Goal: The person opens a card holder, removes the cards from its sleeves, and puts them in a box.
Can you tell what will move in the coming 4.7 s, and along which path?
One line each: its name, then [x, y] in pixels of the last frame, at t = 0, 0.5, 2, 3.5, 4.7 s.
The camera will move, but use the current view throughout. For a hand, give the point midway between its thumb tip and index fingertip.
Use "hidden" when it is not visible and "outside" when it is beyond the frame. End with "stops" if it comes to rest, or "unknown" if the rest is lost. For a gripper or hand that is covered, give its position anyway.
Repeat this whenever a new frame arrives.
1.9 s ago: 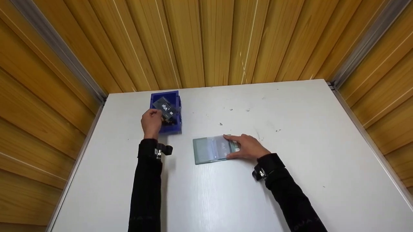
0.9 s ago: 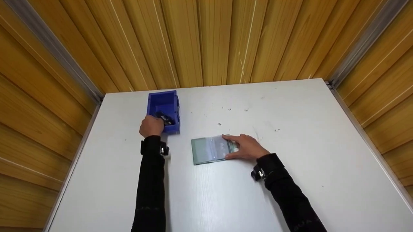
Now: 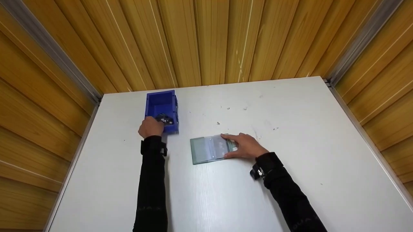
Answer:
left hand: [161, 126] [167, 120] [208, 147] [216, 146] [217, 148]
right hand: [226, 149] [226, 149] [213, 151] [229, 147] [228, 148]

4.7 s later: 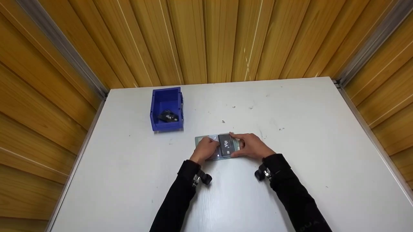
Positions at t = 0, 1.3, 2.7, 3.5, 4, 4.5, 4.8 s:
black VIP card: [226, 144] [211, 144] [165, 107] [169, 115] stops
left hand: [222, 147] [209, 145] [164, 114] [167, 122] [167, 121] [176, 116] [181, 120]

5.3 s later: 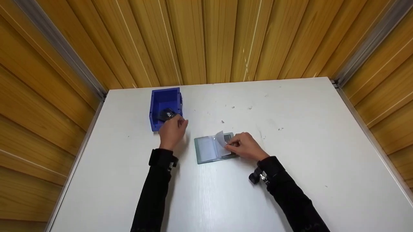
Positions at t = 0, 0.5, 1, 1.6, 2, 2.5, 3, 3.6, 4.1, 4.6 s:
left hand: [190, 125] [217, 138] [213, 147] [209, 152] [215, 149] [218, 147] [221, 148] [220, 142] stops
right hand: [229, 151] [218, 154] [218, 153] [230, 149] stops

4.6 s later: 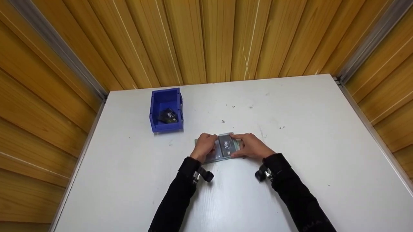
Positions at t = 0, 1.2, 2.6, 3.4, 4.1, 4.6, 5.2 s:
black VIP card: [226, 145] [225, 146] [186, 114] [166, 113] [169, 114] stops
left hand: [220, 142] [222, 148] [185, 116] [165, 118] [167, 124] stops

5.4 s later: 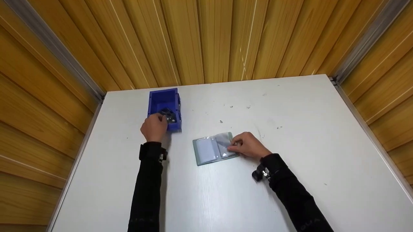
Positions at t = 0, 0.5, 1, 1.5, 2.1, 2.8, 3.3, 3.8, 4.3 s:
left hand: [168, 120] [185, 116] [214, 148] [211, 153] [209, 151] [218, 146] [219, 140] stops
right hand: [232, 152] [226, 149] [219, 149] [230, 148] stops

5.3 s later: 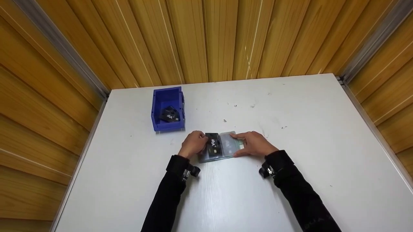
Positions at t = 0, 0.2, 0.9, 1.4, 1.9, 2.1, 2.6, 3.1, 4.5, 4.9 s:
black VIP card: [213, 144] [209, 142] [179, 107] [168, 113] stops
left hand: [210, 142] [205, 140] [174, 109] [164, 116] [168, 121] [168, 122] [168, 123] [174, 119] [221, 144] [216, 149]
right hand: [235, 148] [235, 147] [235, 147] [235, 147] [235, 147] [235, 147] [235, 147] [236, 147] [221, 154] [229, 147]

